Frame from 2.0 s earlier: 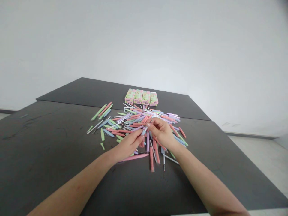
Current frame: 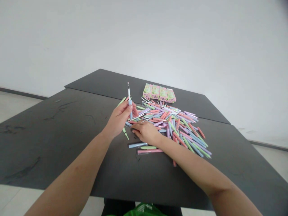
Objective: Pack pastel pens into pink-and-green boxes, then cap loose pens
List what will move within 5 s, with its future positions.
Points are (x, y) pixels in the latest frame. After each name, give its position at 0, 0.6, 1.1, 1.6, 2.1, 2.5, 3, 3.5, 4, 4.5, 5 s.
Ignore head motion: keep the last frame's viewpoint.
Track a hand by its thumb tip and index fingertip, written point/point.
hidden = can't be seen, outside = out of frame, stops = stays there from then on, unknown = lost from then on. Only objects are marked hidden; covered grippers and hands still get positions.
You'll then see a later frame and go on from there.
blue pen grip with refill: (130, 104) (130, 104) (144, 114) (156, 123) (156, 123) (155, 124) (155, 124) stops
left hand: (133, 106)/(136, 109) (134, 106)/(135, 109) (147, 116)/(148, 121) (155, 127)/(161, 122) (155, 127)/(160, 122) (154, 128)/(159, 122) (154, 128)/(158, 122) stops
right hand: (134, 131)/(131, 128) (131, 127)/(132, 128) (160, 112)/(156, 108) (174, 107)/(171, 107) (172, 109)/(169, 108) (172, 110)/(169, 110) (172, 111)/(170, 112) (170, 114)/(166, 113) (172, 112)/(166, 113) (173, 112)/(166, 112) (167, 113)/(164, 117)

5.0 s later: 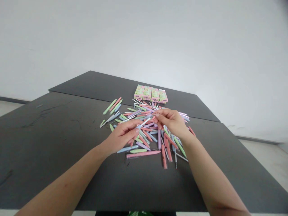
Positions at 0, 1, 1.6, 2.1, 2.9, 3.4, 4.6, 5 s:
blue pen grip with refill: (140, 126) (138, 125) (140, 127) (141, 129) (142, 131) stops
blue pen barrel: (153, 138) (152, 136) (165, 116) (169, 113) (156, 124) (155, 126) (151, 130) (153, 129)
left hand: (139, 130)/(144, 125) (139, 128)/(143, 122) (139, 131)/(146, 125) (140, 132)/(148, 126) (144, 135)/(152, 128) (142, 134)/(148, 126) stops
right hand: (155, 115)/(153, 119) (154, 137)/(156, 139) (162, 119)/(163, 116) (167, 116)/(167, 112) (152, 130)/(153, 124) (152, 130)/(152, 125) (153, 128)/(156, 137) (153, 130)/(153, 133)

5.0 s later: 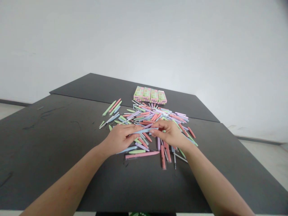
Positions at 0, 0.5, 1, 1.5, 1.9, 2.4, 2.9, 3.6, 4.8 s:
blue pen grip with refill: (139, 132) (138, 132) (138, 131) (139, 130) (132, 124) (123, 106) (123, 110) hidden (123, 109)
blue pen barrel: (150, 130) (150, 129) (149, 128) (146, 128) (142, 116) (129, 99) (126, 101) stops
left hand: (138, 135)/(146, 129) (138, 134)/(145, 129) (138, 133)/(144, 128) (137, 132)/(144, 127) (136, 126)/(139, 119) (120, 124)/(122, 128) (125, 129)/(126, 132) (126, 130)/(127, 132) (127, 126)/(131, 124)
right hand: (151, 131)/(151, 133) (151, 132)/(150, 131) (149, 133)/(146, 128) (148, 128)/(148, 128) (137, 119)/(139, 121) (128, 93)/(129, 97) (123, 102)/(125, 105) (113, 114)/(118, 110) (155, 124)/(156, 123)

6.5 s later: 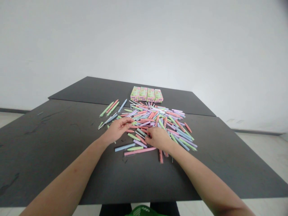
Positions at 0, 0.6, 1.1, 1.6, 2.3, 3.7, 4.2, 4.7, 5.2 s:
green pen section: (134, 123) (127, 118) (135, 125) hidden hidden hidden hidden hidden hidden
green pen grip section: hidden hidden hidden hidden (142, 127) (133, 120) (125, 115) (122, 111) (120, 110)
left hand: (134, 125)/(136, 123) (129, 120)/(131, 114) (132, 126)/(134, 124) (134, 131)/(137, 130) (136, 130)/(139, 121) (131, 123)/(133, 120) (125, 117)/(125, 116) (121, 115)/(121, 113) (119, 114)/(120, 112)
right hand: (148, 137)/(149, 138) (148, 133)/(146, 133) (166, 122)/(165, 124) (163, 123)/(167, 127) (147, 137)/(145, 135) (164, 122)/(160, 120) (157, 122)/(148, 116) (140, 128)/(133, 126) (113, 139)/(116, 136)

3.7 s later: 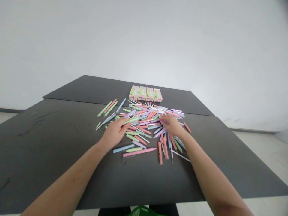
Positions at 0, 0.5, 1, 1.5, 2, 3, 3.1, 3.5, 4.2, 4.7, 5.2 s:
green pen grip section: (132, 121) (124, 115) (121, 111) (118, 110) (122, 112) (153, 119) (151, 121) (151, 123) (153, 126) stops
left hand: (129, 124)/(132, 120) (123, 118)/(124, 116) (120, 115)/(120, 113) (117, 114)/(118, 112) (121, 116)/(122, 120) (152, 124)/(152, 128) (151, 125)/(151, 126) (151, 127)/(151, 126) (152, 130)/(151, 133) stops
right hand: (164, 122)/(159, 120) (157, 122)/(147, 116) (139, 128)/(132, 126) (111, 140)/(115, 137) (141, 123)/(141, 125) (167, 144)/(162, 142) (167, 141)/(162, 139) (166, 134)/(160, 132) (172, 141)/(168, 141) (165, 153)/(162, 149) (171, 137)/(168, 137)

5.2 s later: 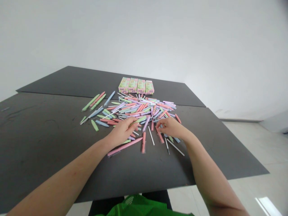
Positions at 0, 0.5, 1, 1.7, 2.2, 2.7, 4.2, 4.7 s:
green pen grip section: (141, 119) (141, 120) (141, 120) (141, 120) (140, 120) (137, 116) (126, 112) (130, 118)
left hand: (139, 124)/(139, 127) (139, 124)/(139, 127) (139, 125)/(140, 125) (140, 125)/(141, 126) (139, 124)/(139, 127) (137, 122)/(138, 117) (129, 114)/(131, 115) (136, 120)/(135, 122)
right hand: (160, 129)/(157, 129) (160, 127)/(158, 127) (163, 128)/(160, 128) (156, 125)/(150, 124) (159, 124)/(156, 125) (152, 119)/(150, 118) (143, 117)/(142, 114) (136, 116)/(132, 115)

